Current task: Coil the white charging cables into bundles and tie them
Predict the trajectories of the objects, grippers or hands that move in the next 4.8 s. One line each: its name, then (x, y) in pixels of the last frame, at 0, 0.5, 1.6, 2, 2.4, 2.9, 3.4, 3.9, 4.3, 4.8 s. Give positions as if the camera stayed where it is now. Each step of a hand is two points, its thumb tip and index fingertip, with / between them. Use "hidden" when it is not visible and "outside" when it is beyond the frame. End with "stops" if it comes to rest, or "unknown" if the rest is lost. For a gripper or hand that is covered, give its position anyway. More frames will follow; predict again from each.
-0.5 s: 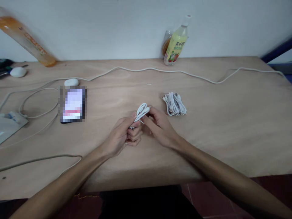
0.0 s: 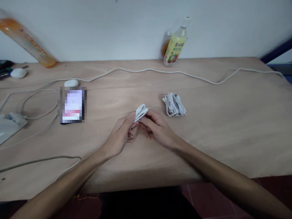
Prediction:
left hand: (142, 112)/(133, 130) (139, 113)/(133, 129) (138, 112)/(134, 131) (145, 115)/(143, 125) (142, 115)/(139, 126) (139, 114)/(142, 116) (142, 119)/(143, 117) (142, 113)/(137, 101) (143, 117)/(143, 109) (138, 117)/(144, 110)
right hand: (136, 118)/(137, 121) (138, 115)/(138, 121) (139, 116)/(138, 130) (141, 117)/(144, 129) (141, 120)/(140, 126) (146, 116)/(151, 126) (143, 115)/(147, 124) (142, 116)/(148, 126) (144, 115)/(151, 126) (144, 112)/(152, 124)

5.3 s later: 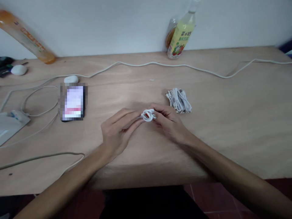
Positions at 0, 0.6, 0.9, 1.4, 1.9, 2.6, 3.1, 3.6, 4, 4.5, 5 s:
coiled white charging cable: (148, 115) (144, 116) (147, 127) (147, 127) (147, 123) (142, 116) (144, 119) (145, 119) (139, 110) (144, 118) (145, 120)
left hand: (145, 120)/(149, 115) (149, 117)/(145, 115) (143, 128)/(151, 119) (138, 133)/(149, 128) (139, 136)/(151, 131) (144, 122)/(143, 112) (149, 118)/(147, 110) (150, 118)/(151, 111) (143, 113)/(139, 102) (137, 118)/(150, 113) (138, 120)/(151, 115)
right hand: (145, 110)/(152, 122) (149, 116)/(149, 126) (153, 120)/(144, 123) (156, 117)/(153, 135) (149, 112)/(157, 129) (147, 116)/(153, 128) (149, 118)/(145, 126) (148, 116)/(148, 125) (149, 108)/(152, 123) (145, 110)/(142, 111) (145, 110)/(142, 112)

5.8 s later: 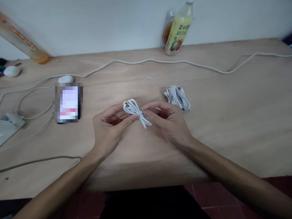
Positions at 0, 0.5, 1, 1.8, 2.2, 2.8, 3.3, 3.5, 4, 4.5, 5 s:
coiled white charging cable: (138, 113) (140, 121) (141, 121) (138, 122) (136, 117) (137, 117) (139, 117) (139, 117) stops
left hand: (141, 115)/(134, 105) (145, 121)/(145, 108) (143, 118)/(141, 105) (139, 110)/(145, 110) (145, 117)/(142, 114) (145, 118)/(141, 114) (143, 120)/(144, 114) (144, 121)/(145, 115) (145, 120)/(145, 113) (144, 121)/(145, 114) (144, 118)/(145, 111)
right hand: (140, 112)/(140, 112) (141, 121)/(145, 119) (138, 120)/(152, 115) (140, 108)/(142, 118) (139, 107)/(147, 117) (141, 107)/(148, 116) (143, 107)/(150, 120) (144, 108)/(151, 122) (143, 106)/(150, 121) stops

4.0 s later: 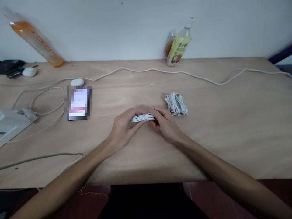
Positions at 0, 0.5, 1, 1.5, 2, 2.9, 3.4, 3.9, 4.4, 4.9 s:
coiled white charging cable: (143, 117) (143, 117) (144, 116) (146, 116) (148, 121) (148, 120) (152, 117) stops
left hand: (147, 121)/(148, 114) (146, 121)/(147, 115) (147, 119)/(148, 113) (145, 118)/(146, 117) (143, 119)/(142, 129) (151, 123)/(152, 118) (152, 123)/(153, 122) (156, 128)/(151, 133) (155, 129)/(156, 127) (154, 125)/(155, 125)
right hand: (147, 108)/(152, 122) (147, 109)/(153, 122) (148, 107)/(153, 120) (152, 106)/(154, 120) (148, 112)/(155, 128) (155, 112)/(157, 126) (155, 109)/(154, 110) (153, 102)/(147, 112) (154, 100)/(147, 108) (156, 100)/(147, 106)

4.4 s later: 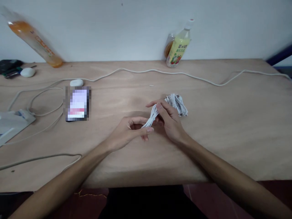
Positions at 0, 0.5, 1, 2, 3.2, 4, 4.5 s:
coiled white charging cable: (151, 118) (151, 117) (156, 115) (153, 115) (147, 120) stops
left hand: (155, 131)/(157, 129) (155, 127)/(155, 127) (151, 122)/(155, 125) (154, 128)/(154, 125) (150, 123)/(151, 125) (147, 123)/(150, 118) (147, 124)/(152, 120)
right hand: (155, 102)/(147, 109) (156, 102)/(147, 107) (164, 100)/(155, 107) (160, 99)/(151, 107) (148, 110)/(148, 117) (150, 105)/(152, 118) (149, 105)/(153, 119)

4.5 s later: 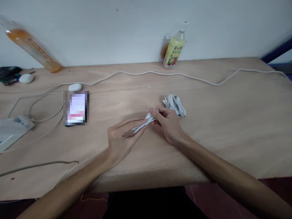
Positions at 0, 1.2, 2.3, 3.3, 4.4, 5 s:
left hand: (146, 126)/(150, 122) (143, 125)/(148, 120) (148, 126)/(147, 122) (147, 128)/(149, 123) (147, 123)/(145, 117) (146, 123)/(144, 119)
right hand: (147, 107)/(152, 120) (145, 108)/(152, 122) (148, 113)/(156, 124) (149, 114)/(157, 124) (153, 106)/(148, 116) (146, 111)/(146, 117)

